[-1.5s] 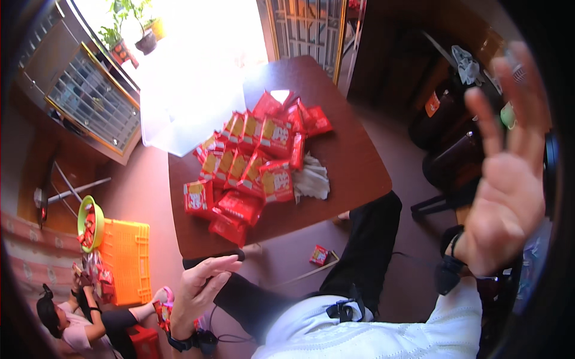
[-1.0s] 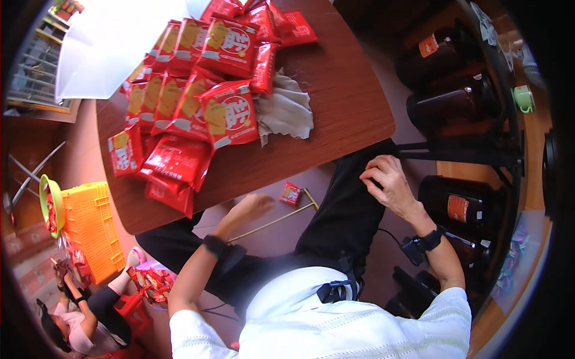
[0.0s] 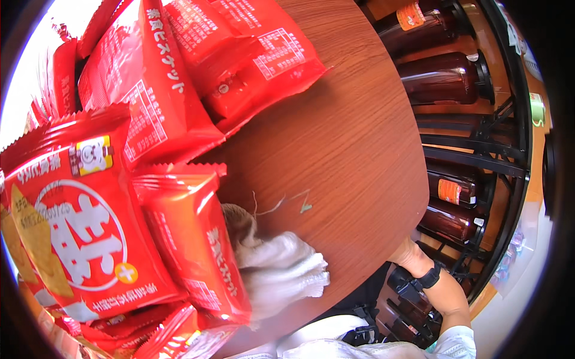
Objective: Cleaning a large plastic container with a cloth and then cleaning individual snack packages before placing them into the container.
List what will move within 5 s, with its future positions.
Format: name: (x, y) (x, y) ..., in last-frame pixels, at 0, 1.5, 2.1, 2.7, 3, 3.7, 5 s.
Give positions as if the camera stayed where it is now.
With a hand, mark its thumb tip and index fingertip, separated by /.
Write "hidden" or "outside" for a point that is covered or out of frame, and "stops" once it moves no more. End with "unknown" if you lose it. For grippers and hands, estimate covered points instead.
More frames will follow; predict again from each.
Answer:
grey cleaning cloth: (274, 267) (274, 267) (249, 123) (417, 194) (247, 263) (328, 251) (319, 245)
red cracker packet: hidden outside (291, 332) (295, 226) (312, 225) (317, 250) (317, 250)
left hand: (252, 178)/(245, 172) outside (294, 290)/(281, 301) (292, 225)/(300, 176) (301, 229)/(308, 184) unknown
right hand: (356, 245)/(360, 225) (271, 252)/(277, 209) (265, 211)/(274, 168) (501, 320)/(511, 302) (319, 356)/outside (360, 289)/(349, 298) (336, 266)/(331, 267)

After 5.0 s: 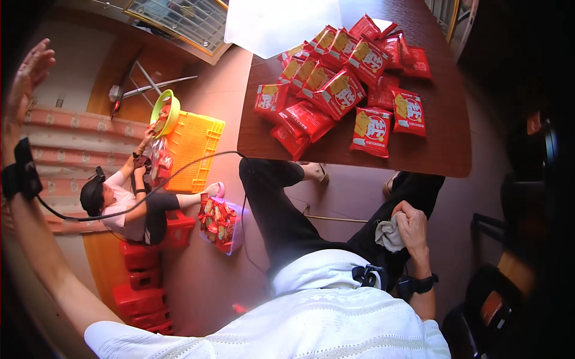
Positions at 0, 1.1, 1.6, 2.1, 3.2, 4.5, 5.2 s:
large clear plastic container: (280, 20) (280, 20) outside (133, 107) (137, 202) (180, 214) (202, 221)
grey cleaning cloth: (390, 235) (383, 210) (386, 212) (351, 230) (198, 182) (227, 231) (238, 235)
right hand: (401, 212)/(396, 215) (396, 195)/(395, 195) (401, 197)/(399, 197) (372, 205)/(363, 203) (213, 187)/(199, 185) (244, 244)/(237, 240) (249, 243)/(247, 241)

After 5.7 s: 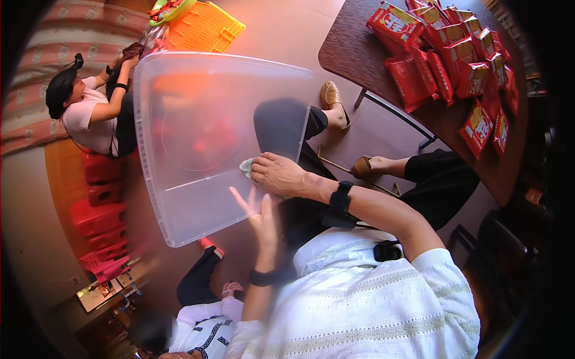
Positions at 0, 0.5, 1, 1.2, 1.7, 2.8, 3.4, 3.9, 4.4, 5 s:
large clear plastic container: (220, 144) (221, 134) (231, 128) (221, 122) (199, 132) (235, 122) (242, 127) (225, 124) (198, 125) (195, 138)
grey cleaning cloth: (248, 168) (250, 133) (243, 161) (240, 178) (265, 154) (248, 163) (278, 99) (262, 166) (268, 136) (262, 182)
left hand: (263, 198)/(228, 189) (257, 210)/(219, 195) (248, 209)/(211, 190) (239, 211)/(202, 192) (172, 213)/(153, 192) (267, 200)/(226, 186) (268, 203)/(226, 184) (249, 201)/(211, 185) (187, 213)/(166, 201) (155, 211)/(127, 186)
right hand: (266, 181)/(255, 174) (270, 144)/(255, 133) (267, 183)/(252, 166) (263, 194)/(251, 182) (272, 174)/(272, 156) (268, 169)/(256, 163) (295, 100)/(281, 85) (285, 182)/(270, 173) (286, 155)/(273, 143) (293, 199)/(271, 189)

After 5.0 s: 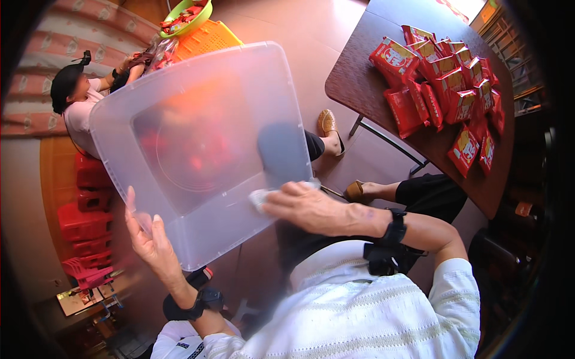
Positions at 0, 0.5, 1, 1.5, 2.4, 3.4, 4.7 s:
large clear plastic container: (202, 153) (237, 164) (232, 173) (234, 174) (244, 182) (249, 181) (268, 174)
grey cleaning cloth: (262, 200) (291, 114) (290, 165) (274, 179) (185, 146) (277, 153) (167, 161)
left hand: (156, 221)/(130, 193) (174, 217)/(162, 177) (186, 226)/(167, 192) (190, 227)/(171, 195) (194, 250)/(174, 206) (193, 247)/(175, 201) (202, 223)/(188, 204)
right hand: (292, 218)/(271, 207) (312, 124)/(298, 115) (278, 190)/(273, 187) (272, 197)/(268, 190) (203, 179)/(185, 154) (279, 170)/(277, 159) (210, 178)/(166, 156)

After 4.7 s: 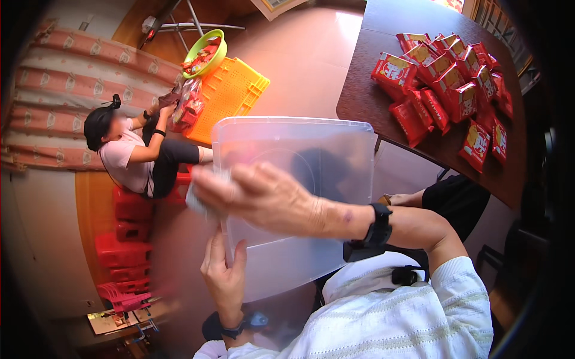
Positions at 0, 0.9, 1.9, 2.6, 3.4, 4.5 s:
large clear plastic container: (292, 197) (281, 215) (226, 160) (206, 141) (278, 125) (311, 154)
grey cleaning cloth: (205, 193) (350, 144) (325, 143) (286, 214) (294, 206) (298, 228)
left hand: (238, 243)/(225, 228) (227, 262)/(214, 245) (211, 233)/(200, 223) (229, 204)/(230, 193) (292, 190)/(304, 182) (262, 189)/(269, 178)
right hand: (242, 204)/(204, 189) (364, 156)/(366, 126) (324, 149)/(327, 152) (301, 233)/(297, 227) (288, 214)/(284, 172) (328, 245)/(309, 220)

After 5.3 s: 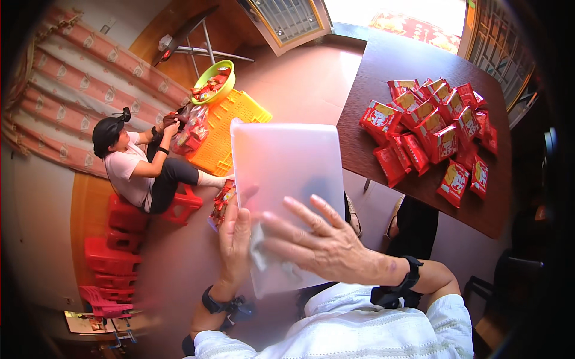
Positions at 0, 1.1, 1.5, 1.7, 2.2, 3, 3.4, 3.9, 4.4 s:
large clear plastic container: (289, 197) (288, 230) (295, 220) (293, 210) (303, 224) (281, 218) (298, 223) (277, 225) (265, 221)
grey cleaning cloth: (263, 247) (304, 259) (283, 280) (283, 284) (300, 203) (244, 302) (259, 246) (290, 166) (307, 170)
left hand: (243, 212)/(253, 192) (311, 271)/(307, 237) (273, 236)/(271, 209) (274, 248)/(268, 215) (281, 283)/(285, 253) (212, 291)/(231, 274) (223, 283)/(240, 284) (219, 272)/(223, 274) (198, 252)/(211, 261)
right hand: (294, 258)/(269, 238) (314, 260)/(298, 240) (298, 281)/(280, 272) (298, 278)/(276, 273) (308, 206)/(294, 179) (274, 298)/(256, 284) (283, 243)/(262, 227) (295, 161)/(287, 148) (309, 173)/(299, 172)

